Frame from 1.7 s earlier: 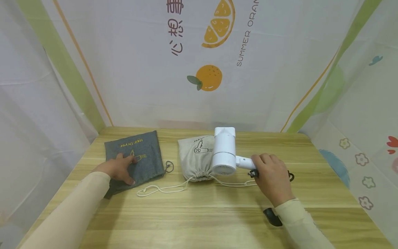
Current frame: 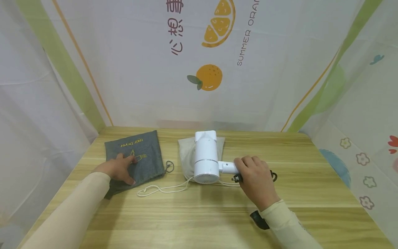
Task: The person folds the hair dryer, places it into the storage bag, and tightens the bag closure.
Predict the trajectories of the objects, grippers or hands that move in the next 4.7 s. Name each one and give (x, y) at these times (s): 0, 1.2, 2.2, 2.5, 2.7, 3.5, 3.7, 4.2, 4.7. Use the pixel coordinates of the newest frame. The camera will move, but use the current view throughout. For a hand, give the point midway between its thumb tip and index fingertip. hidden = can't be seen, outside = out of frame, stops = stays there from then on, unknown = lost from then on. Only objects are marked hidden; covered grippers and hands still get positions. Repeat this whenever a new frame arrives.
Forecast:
white folding hair dryer with black cord: (211, 160) (209, 161) (208, 159) (206, 159) (206, 158) (205, 157) (204, 157) stops
left hand: (131, 173) (132, 174) (180, 171) (199, 172) (204, 172) (208, 169) stops
right hand: (236, 169) (234, 168) (233, 166) (231, 166) (231, 166) (230, 165) (230, 164) stops

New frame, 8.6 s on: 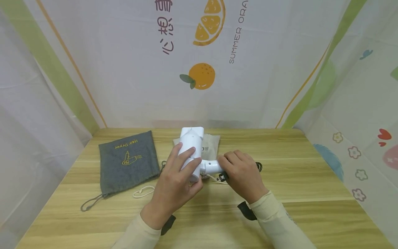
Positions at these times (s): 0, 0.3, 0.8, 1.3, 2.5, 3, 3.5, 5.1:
left hand: (195, 169) (195, 169) (195, 170) (194, 172) (194, 173) (194, 173) (193, 175) (192, 177)

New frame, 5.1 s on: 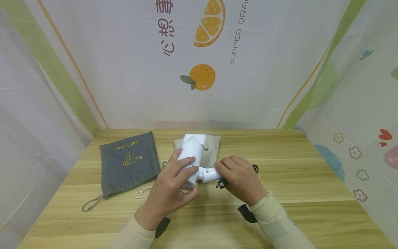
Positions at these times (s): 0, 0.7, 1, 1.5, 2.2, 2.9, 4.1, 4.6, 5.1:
white folding hair dryer with black cord: (195, 165) (195, 166) (196, 166) (196, 166) (196, 166) (198, 170) (199, 171) stops
left hand: (193, 178) (192, 178) (193, 178) (192, 179) (192, 179) (193, 183) (193, 186) (192, 187) (191, 188)

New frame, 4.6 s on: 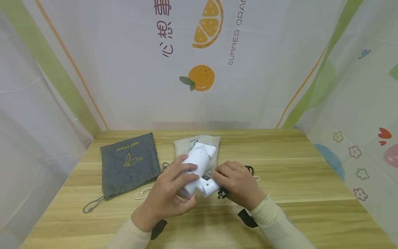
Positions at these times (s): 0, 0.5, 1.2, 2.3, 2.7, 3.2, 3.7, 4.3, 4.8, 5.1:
white folding hair dryer with black cord: (198, 173) (199, 174) (198, 175) (201, 181) (202, 180) (202, 183) (202, 185) (200, 185) (197, 189) (196, 189)
left hand: (191, 187) (190, 188) (189, 189) (192, 194) (194, 196) (194, 198) (193, 200) (188, 197) (187, 200) (185, 198)
right hand: (213, 178) (212, 179) (211, 181) (209, 185) (210, 181) (205, 182) (206, 186) (208, 188) (207, 200) (206, 200)

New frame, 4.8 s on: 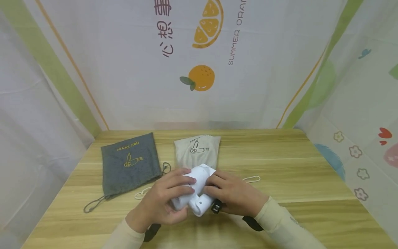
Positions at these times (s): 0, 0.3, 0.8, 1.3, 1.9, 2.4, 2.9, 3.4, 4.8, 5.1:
white folding hair dryer with black cord: (197, 189) (196, 189) (196, 188) (197, 186) (200, 180) (210, 172) (211, 170) (212, 171) (186, 172) (174, 174)
left hand: (187, 200) (185, 198) (184, 195) (184, 192) (181, 187) (140, 174) (118, 189) (118, 182) (132, 173) (132, 174)
right hand: (207, 199) (206, 200) (207, 202) (207, 201) (210, 198) (217, 189) (218, 187) (219, 188) (196, 187) (185, 185)

